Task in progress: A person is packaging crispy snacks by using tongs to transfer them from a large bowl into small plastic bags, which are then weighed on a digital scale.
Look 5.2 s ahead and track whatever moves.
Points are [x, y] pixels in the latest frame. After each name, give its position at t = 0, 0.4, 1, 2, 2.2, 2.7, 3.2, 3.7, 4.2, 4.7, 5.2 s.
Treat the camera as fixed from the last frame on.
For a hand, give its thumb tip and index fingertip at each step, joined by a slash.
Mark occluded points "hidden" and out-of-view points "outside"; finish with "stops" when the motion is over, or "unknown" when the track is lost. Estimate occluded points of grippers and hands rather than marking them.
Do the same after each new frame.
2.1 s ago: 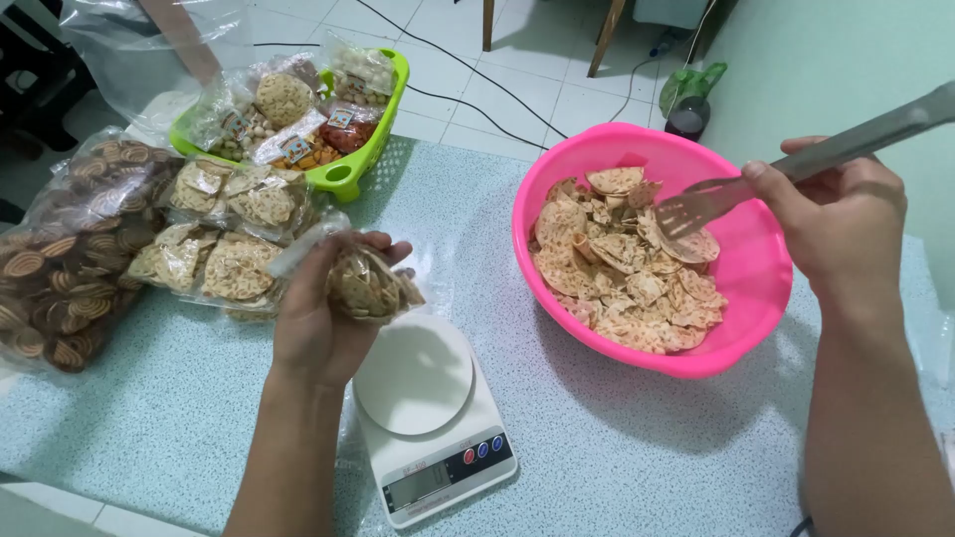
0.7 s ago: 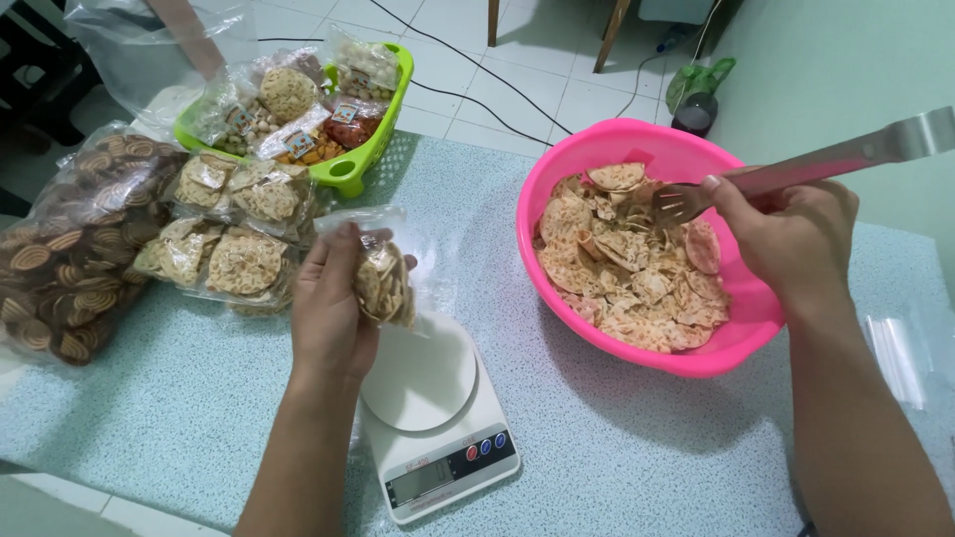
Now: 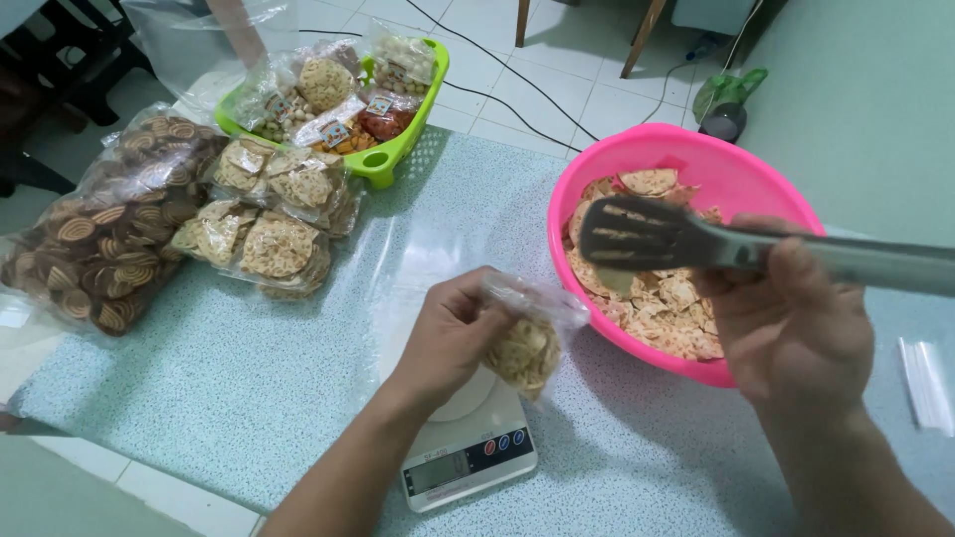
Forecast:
metal tongs: [776, 252] [705, 283] [675, 309] [802, 185] [803, 198] [834, 202] [793, 205] [847, 184] [828, 184] [816, 214] [758, 276]
small clear plastic bag of chips: [525, 343] [548, 362] [536, 374] [497, 300] [498, 302] [497, 304] [496, 304] [498, 304] [500, 306] [539, 343] [536, 343]
round crispy chip: [612, 273] [563, 303] hidden hidden hidden hidden hidden hidden hidden hidden hidden
round crispy chip: hidden hidden hidden hidden hidden hidden hidden hidden hidden [625, 216] [536, 319]
left hand: [515, 302]/[520, 314] [543, 332]/[565, 325] [541, 344]/[568, 304] [488, 285]/[495, 232] [492, 284]/[496, 236] [492, 283]/[497, 238] [492, 286]/[498, 238] [494, 285]/[499, 239] [495, 285]/[500, 239] [536, 321]/[554, 304] [558, 342]/[565, 295]
right hand: [788, 251]/[754, 231] [708, 281]/[683, 251] [666, 299]/[645, 277] [739, 191]/[744, 189] [716, 214]/[725, 201] [751, 199]/[756, 199] [705, 216]/[715, 203] [760, 185]/[756, 194] [741, 192]/[745, 198] [834, 200]/[794, 194] [694, 294]/[684, 267]

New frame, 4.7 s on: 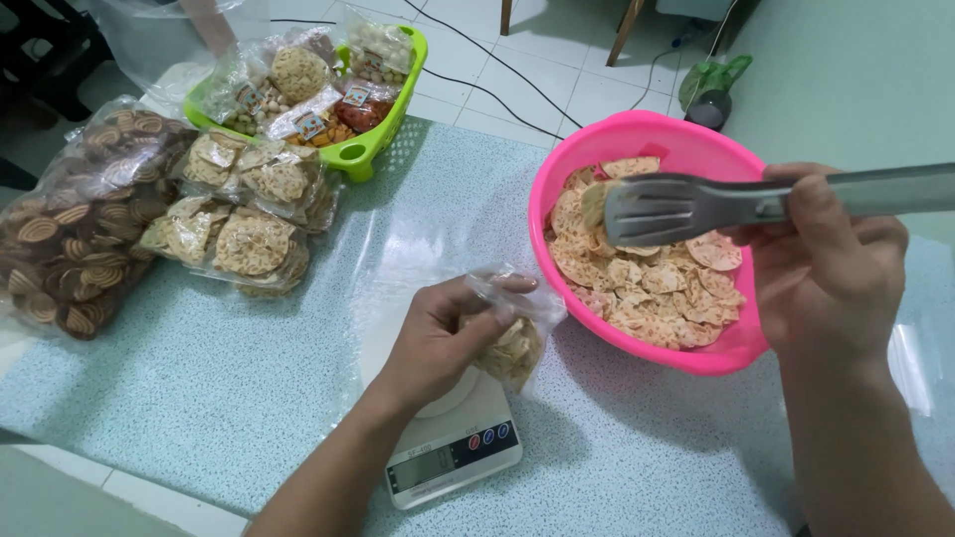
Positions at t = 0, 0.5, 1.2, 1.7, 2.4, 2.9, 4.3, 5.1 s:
metal tongs: [788, 200] [730, 264] [706, 285] [728, 212] [683, 215] [678, 225] [692, 216] [683, 221]
small clear plastic bag of chips: [513, 337] [510, 337] [504, 332] [452, 337] [406, 370] [406, 370] [404, 320] [393, 322]
round crispy chip: [600, 206] [510, 312] hidden hidden hidden hidden hidden hidden
left hand: [511, 314]/[529, 296] [533, 336]/[540, 287] [543, 358]/[530, 319] [472, 295]/[482, 296] [428, 274]/[396, 271] [366, 248]/[369, 257] [422, 287]/[397, 290] [412, 278]/[366, 293]
right hand: [806, 186]/[766, 179] [667, 283]/[658, 257] [652, 310]/[641, 267] [775, 203]/[748, 187] [695, 191]/[696, 192] [688, 195]/[694, 185] [685, 201]/[684, 214] [685, 199]/[694, 198]

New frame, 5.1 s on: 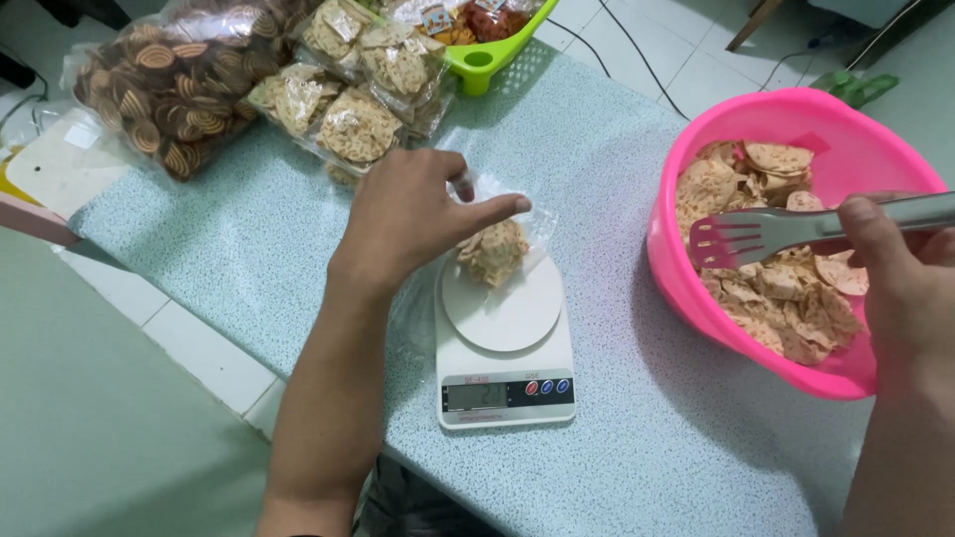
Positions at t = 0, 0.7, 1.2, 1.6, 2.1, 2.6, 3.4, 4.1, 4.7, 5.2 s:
metal tongs: [836, 225] [827, 226] [827, 225] [862, 216] [942, 213] outside outside outside outside outside
small clear plastic bag of chips: [495, 245] [528, 274] [528, 274] [528, 274] [541, 282] [503, 195] [507, 183] [495, 177] [511, 185] [517, 191]
left hand: [530, 204]/[469, 209] [511, 176]/[471, 167] [492, 146]/[471, 162] [429, 236]/[504, 217] [507, 265]/[497, 261] [451, 107]/[491, 126] [487, 142]/[514, 131] [467, 117]/[493, 90] [498, 133]/[514, 103] [521, 157]/[516, 106]
right hand: [852, 200]/[858, 203] [853, 203]/[855, 200] [853, 201]/[857, 198] [895, 191]/[891, 197] [913, 193]/[915, 188] [850, 201]/[843, 203] outside/[925, 204] [939, 178]/outside [915, 184]/[923, 196] [953, 179]/[952, 200]

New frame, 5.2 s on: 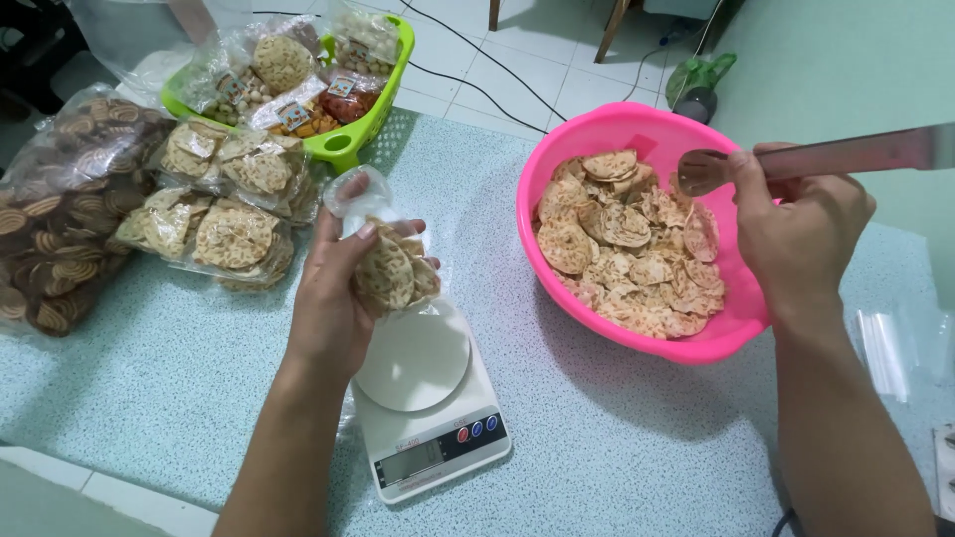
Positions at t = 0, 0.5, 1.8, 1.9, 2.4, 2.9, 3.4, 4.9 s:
metal tongs: [818, 158] [758, 198] [700, 276] [701, 276] [684, 293] [691, 284] [689, 303] [679, 295]
small clear plastic bag of chips: [385, 258] [463, 329] [472, 335] [474, 328] [476, 325] [463, 320] [452, 319] [441, 313]
round crispy chip: hidden [585, 246] [497, 306] [496, 307] hidden hidden hidden hidden
left hand: [372, 231]/[365, 184] [475, 317]/[483, 264] [480, 311]/[492, 292] [499, 327]/[505, 275] [519, 372]/[516, 278] [502, 356]/[491, 280] [487, 342]/[477, 288] [471, 316]/[482, 304]
right hand: [738, 152]/[747, 168] [816, 172]/[759, 175] [677, 276]/[668, 250] [679, 274]/[668, 252] [647, 297]/[640, 270] [671, 286]/[662, 255] [627, 317]/[626, 284] [651, 312]/[644, 257]

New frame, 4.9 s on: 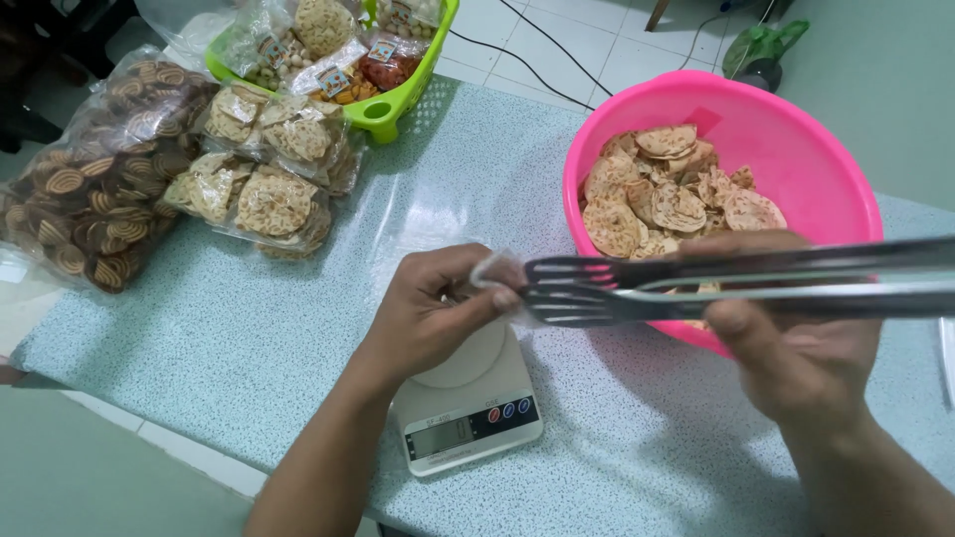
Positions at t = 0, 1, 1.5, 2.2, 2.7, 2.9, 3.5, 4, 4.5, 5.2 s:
metal tongs: [746, 286] [751, 283] [730, 191] [706, 196] [728, 186] [804, 163] [859, 140] [869, 140] [835, 139] [713, 280]
small clear plastic bag of chips: [480, 291] [473, 341] [437, 329] [437, 326] [437, 326] [437, 326] [437, 326] [437, 326] [431, 325] [463, 328]
left hand: [511, 296]/[523, 284] [505, 281]/[523, 267] [481, 275]/[459, 283] [404, 203]/[396, 232] [465, 255]/[457, 224] [475, 284]/[475, 263] [453, 256]/[464, 223] [411, 231]/[431, 221] [444, 272]/[447, 269] [488, 305]/[498, 291]
right hand: [713, 303]/[707, 243] [706, 296]/[712, 245] [749, 192]/[750, 173] [726, 203]/[736, 170] [737, 184]/[745, 164] [799, 143]/[818, 138] [774, 146]/[788, 154] [824, 125]/[827, 144] [912, 120]/[868, 122] [648, 289]/[644, 258]

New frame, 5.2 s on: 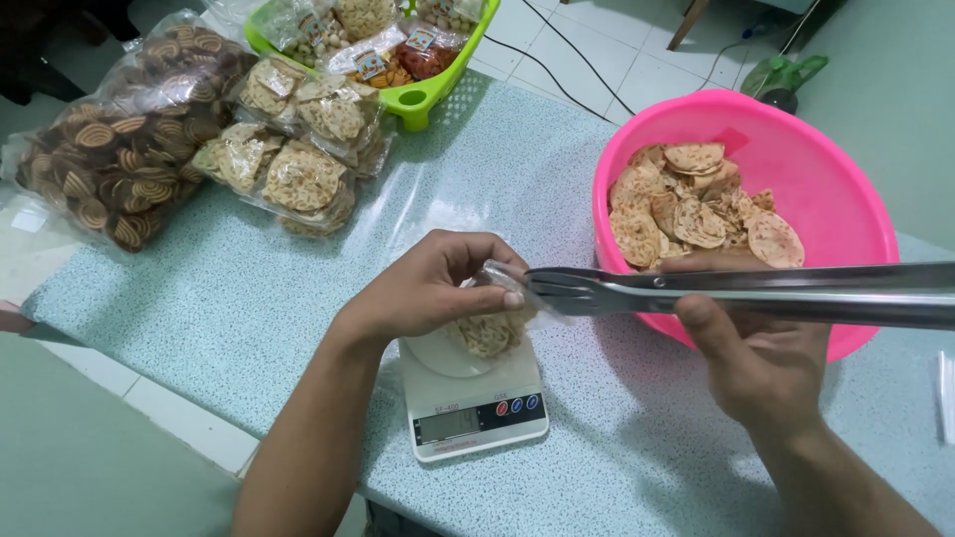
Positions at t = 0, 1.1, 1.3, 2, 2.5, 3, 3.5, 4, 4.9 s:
metal tongs: [746, 294] [737, 290] [735, 304] [895, 182] [854, 174] [848, 172] [842, 175] [842, 170] [837, 176]
left hand: [517, 299]/[527, 286] [517, 290]/[525, 279] [509, 294]/[528, 286] [462, 275]/[477, 251] [461, 195]/[444, 206] [440, 185]/[431, 216] stops
right hand: [680, 297]/[677, 267] [649, 297]/[659, 270] [629, 318]/[631, 288] [815, 181]/[806, 192] [758, 204]/[745, 221] [755, 209]/[743, 220] stops

